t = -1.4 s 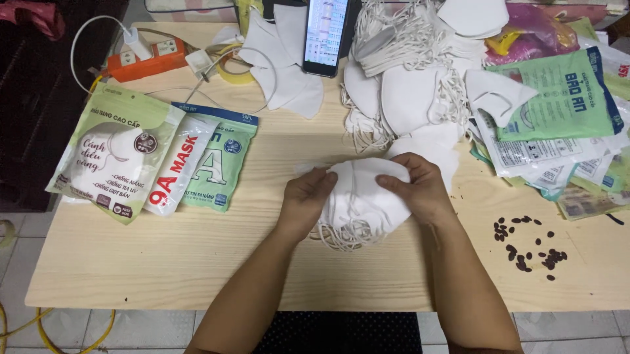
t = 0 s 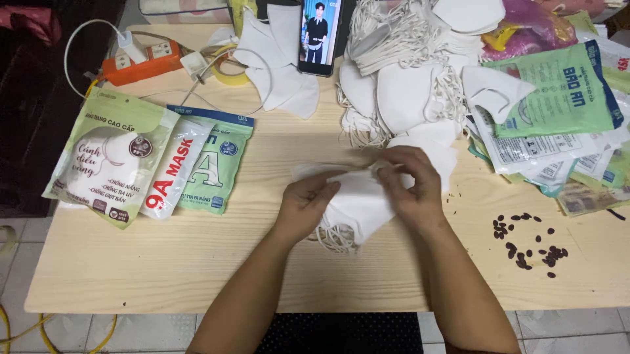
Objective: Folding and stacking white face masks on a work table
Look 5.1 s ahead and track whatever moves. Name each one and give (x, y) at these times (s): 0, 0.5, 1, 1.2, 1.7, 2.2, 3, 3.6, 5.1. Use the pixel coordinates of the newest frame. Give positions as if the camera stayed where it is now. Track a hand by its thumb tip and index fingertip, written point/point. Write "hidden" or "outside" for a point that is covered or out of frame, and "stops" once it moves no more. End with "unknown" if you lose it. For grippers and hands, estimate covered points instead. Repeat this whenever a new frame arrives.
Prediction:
stack of white face masks: (354, 205) (356, 208) (354, 207) (354, 207) (353, 209) (351, 208) (356, 208) (350, 214) (355, 231)
white folded face mask: (431, 154) (431, 154) (431, 154) (431, 154) (431, 154) (431, 154) (409, 164) (388, 180) (358, 185)
left hand: (337, 184)/(342, 174) (345, 186)/(351, 173) (342, 183)/(348, 169) (340, 183)/(346, 169) (334, 178)/(342, 167) (326, 171)/(339, 164) (342, 188)/(349, 179) (346, 187)/(347, 181) (316, 166)/(326, 157)
right hand: (380, 170)/(380, 158) (367, 184)/(366, 178) (373, 179)/(374, 176) (375, 177)/(375, 176) (366, 174)/(366, 172) (354, 192)/(360, 179) (406, 178)/(425, 156) (405, 168)/(404, 166) (384, 168)/(384, 166)

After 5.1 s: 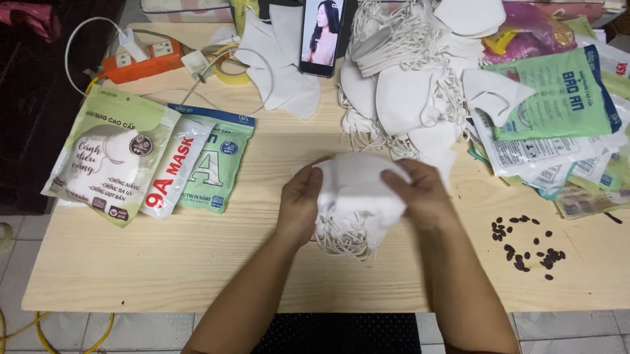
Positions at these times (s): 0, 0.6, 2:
stack of white face masks: (354, 232) (349, 219) (401, 148)
white folded face mask: (358, 187) (311, 170) (336, 193)
left hand: (316, 168)/(327, 159) (274, 153)/(284, 151) (320, 170)/(327, 165)
right hand: (384, 169)/(384, 168) (344, 197)/(358, 167) (410, 151)/(415, 146)

